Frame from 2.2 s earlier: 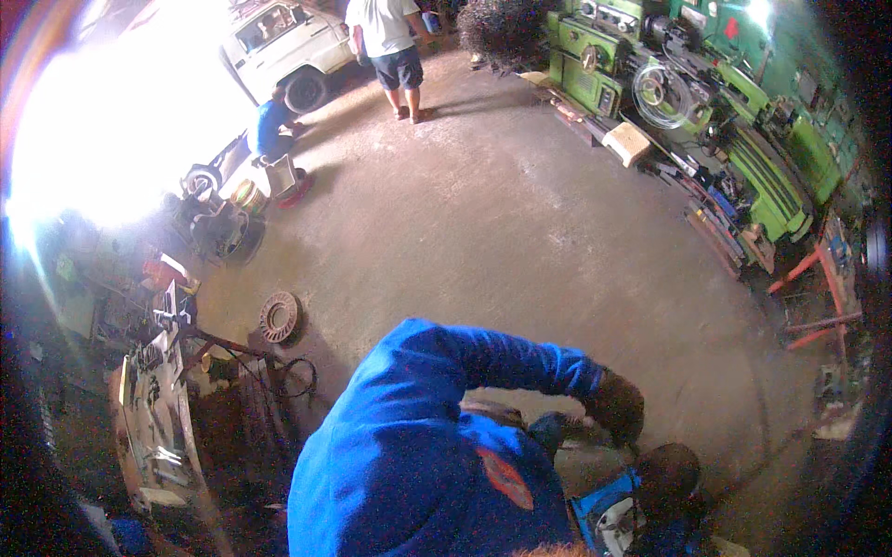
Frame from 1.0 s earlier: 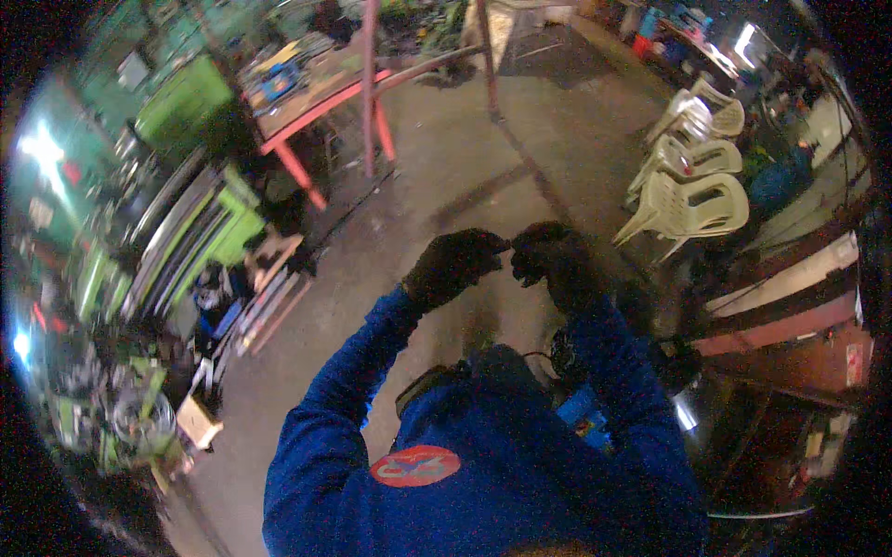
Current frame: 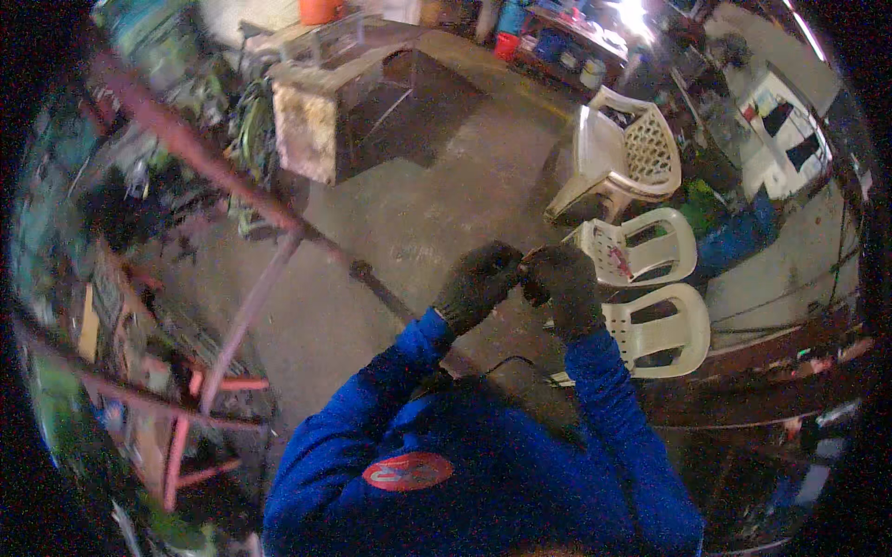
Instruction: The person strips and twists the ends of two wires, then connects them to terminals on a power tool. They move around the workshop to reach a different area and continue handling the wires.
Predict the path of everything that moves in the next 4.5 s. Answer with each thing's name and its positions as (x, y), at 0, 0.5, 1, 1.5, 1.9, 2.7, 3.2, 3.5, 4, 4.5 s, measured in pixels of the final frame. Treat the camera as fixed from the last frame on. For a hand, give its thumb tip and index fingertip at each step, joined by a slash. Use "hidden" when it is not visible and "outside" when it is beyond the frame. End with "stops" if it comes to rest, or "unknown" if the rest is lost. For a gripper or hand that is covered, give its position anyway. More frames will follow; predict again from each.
short grey cable with copper wire ends: (523, 267) (517, 109) (493, 31) (502, 7) outside outside outside stops
left hand: (522, 269)/(519, 269) (517, 93)/(515, 101) (489, 24)/(492, 29) (502, 9)/(502, 10) outside outside outside stops
right hand: (520, 269)/(527, 284) (521, 116)/(523, 126) (495, 34)/(497, 42) (512, 5)/(516, 9) outside/(509, 0) (504, 3)/(505, 0) outside (494, 2)/(494, 1) stops

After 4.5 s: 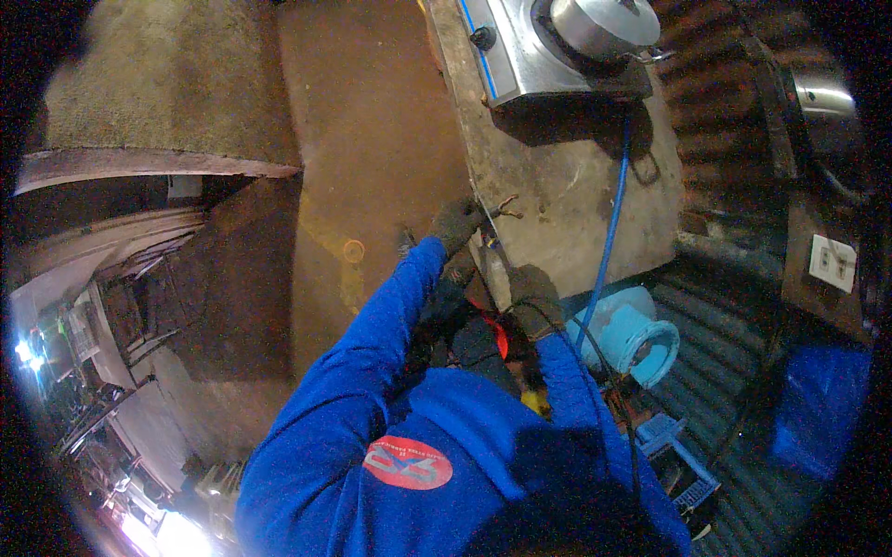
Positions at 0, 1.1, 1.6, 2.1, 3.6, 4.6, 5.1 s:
short grey cable with copper wire ends: (491, 213) (486, 219) (482, 218) (477, 223) (471, 223) (488, 228) (471, 229)
steel cleaver with dark handle: (498, 242) (475, 184) (478, 194) (484, 206) (471, 200) (478, 202) (481, 213)
left hand: (484, 213)/(479, 209) (474, 230)/(473, 226) (476, 223)/(474, 218) (473, 224)/(476, 222) (473, 228)/(473, 210) (477, 238)/(483, 234) (475, 229)/(474, 224)
right hand: (500, 284)/(504, 270) (496, 252)/(497, 258) (496, 261)/(499, 261) (506, 273)/(511, 269) (502, 261)/(502, 264) (501, 261)/(504, 260) (519, 269)/(519, 275)

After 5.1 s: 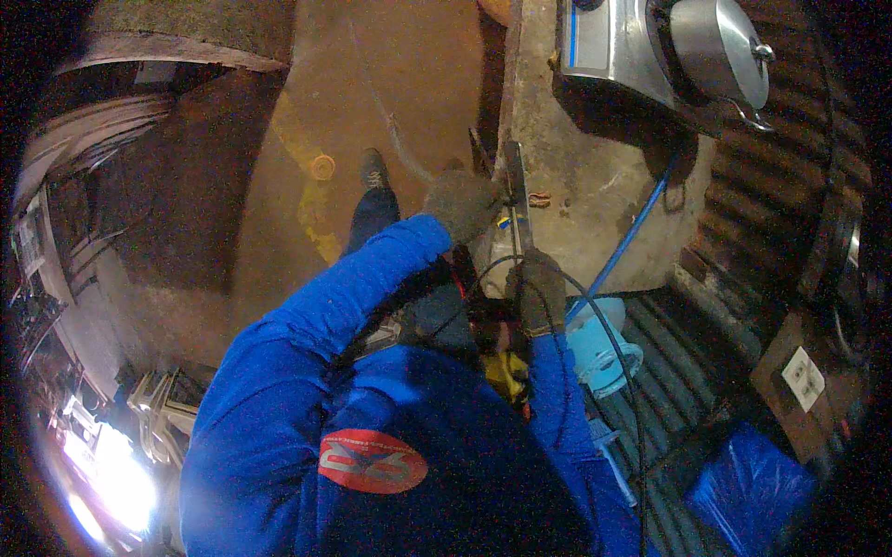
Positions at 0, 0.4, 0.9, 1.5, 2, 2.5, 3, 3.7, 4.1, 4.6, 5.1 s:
short grey cable with copper wire ends: (488, 201) (488, 208) (489, 206) (493, 203) (508, 209) (490, 215) (486, 215) (487, 219) (486, 217) (485, 219) (502, 219)
steel cleaver with dark handle: (519, 198) (520, 217) (524, 209) (527, 188) (526, 197) (527, 217) (518, 204) (524, 236) (524, 227) (521, 214) (516, 218)
left hand: (493, 202)/(492, 195) (490, 211)/(493, 204) (494, 211)/(491, 208) (500, 209)/(496, 202) (507, 213)/(496, 217) (501, 221)/(498, 211) (490, 230)/(488, 220) (463, 273)/(464, 269) (465, 270)/(466, 266) (495, 221)/(492, 217) (491, 224)/(483, 219)
right hand: (527, 262)/(523, 265) (520, 278)/(521, 274) (518, 274)/(518, 268) (524, 253)/(525, 253) (520, 264)/(523, 263) (526, 279)/(522, 286) (523, 272)/(523, 273) (528, 290)/(525, 285) (521, 282)/(525, 277) (521, 277)/(521, 277) (515, 283)/(519, 272)

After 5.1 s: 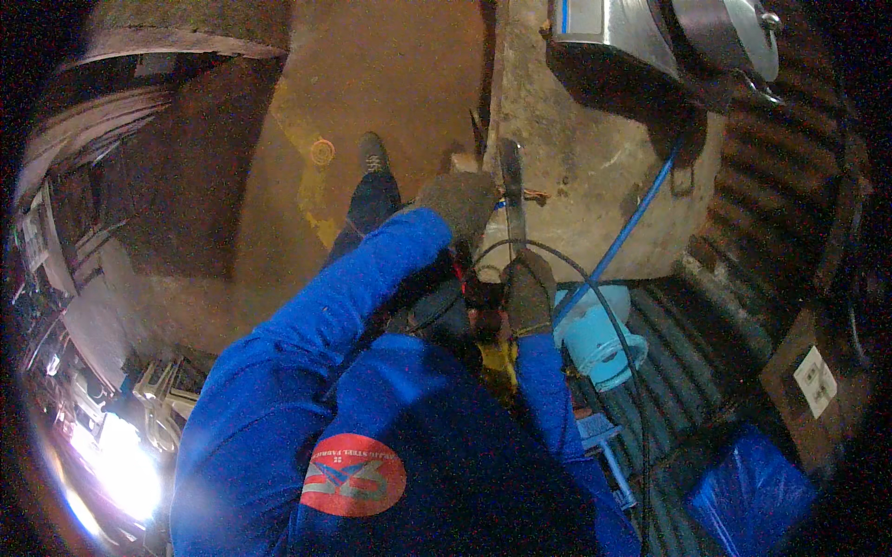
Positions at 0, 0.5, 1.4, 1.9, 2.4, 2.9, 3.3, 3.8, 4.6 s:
short grey cable with copper wire ends: (496, 195) (499, 201) (505, 214) (489, 220) (505, 217) (506, 232) (508, 240) (525, 238) (521, 246)
steel cleaver with dark handle: (513, 195) (514, 211) (530, 174) (532, 214) (532, 190) (536, 212) (549, 232) (555, 216) (557, 266)
left hand: (484, 200)/(477, 195) (483, 207)/(478, 202) (495, 220)/(491, 212) (501, 223)/(493, 215) (505, 225)/(501, 219) (518, 239)/(505, 236) (517, 242)/(506, 238) (532, 244)/(521, 240) (536, 249)/(522, 247)
right hand: (512, 265)/(517, 253) (511, 273)/(514, 262) (521, 243)/(524, 236) (532, 270)/(525, 273) (529, 251)/(531, 256) (536, 274)/(533, 273) (538, 295)/(539, 288) (551, 276)/(549, 281) (550, 328)/(553, 320)

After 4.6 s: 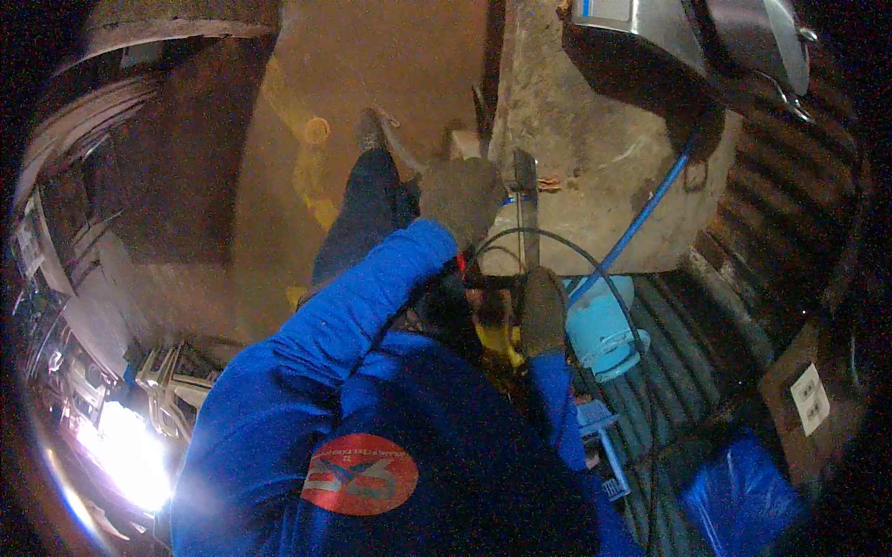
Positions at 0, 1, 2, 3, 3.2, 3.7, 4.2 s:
short grey cable with copper wire ends: (481, 185) (489, 225) (396, 369) (420, 421) (430, 409) (424, 390) (387, 370)
steel cleaver with dark handle: (527, 209) (594, 207) (576, 150) stops
left hand: (498, 187)/(483, 187) (485, 233)/(473, 221) (384, 374)/(357, 354) (373, 427)/(369, 424) (387, 408)/(386, 403) (378, 396)/(377, 383) (344, 356)/(334, 339)
right hand: (522, 285)/(526, 276) (583, 272)/(591, 269) (447, 373)/(456, 354) (495, 434)/(491, 418) (513, 422)/(503, 404) (529, 404)/(516, 389) (529, 372)/(523, 357)

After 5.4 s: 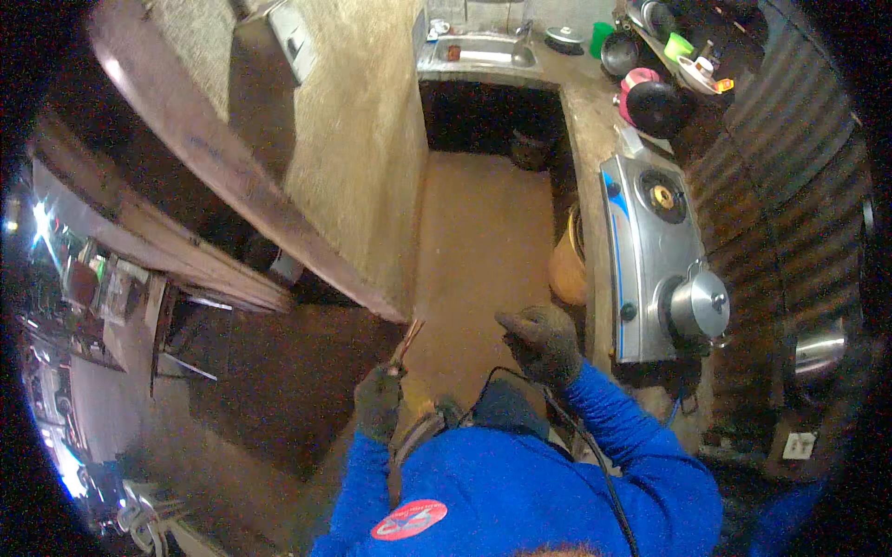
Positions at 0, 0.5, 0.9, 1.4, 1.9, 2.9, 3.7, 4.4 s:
short grey cable with copper wire ends: (397, 362) (391, 311) (397, 296) (373, 361) (362, 398) (174, 481) (118, 464) (93, 452)
left hand: (394, 370)/(398, 372) (389, 317)/(390, 316) (398, 297)/(404, 302) (375, 362)/(385, 362) (371, 404)/(376, 397) (180, 480)/(179, 475) (119, 464)/(121, 459) (91, 455)/(90, 450)
right hand: (511, 331)/(503, 312) (527, 224)/(536, 206) (551, 352)/(562, 347) (650, 415)/(658, 418) (596, 408)/(604, 405) (148, 464)/(155, 466) (110, 460)/(113, 459) (86, 442)/(88, 442)

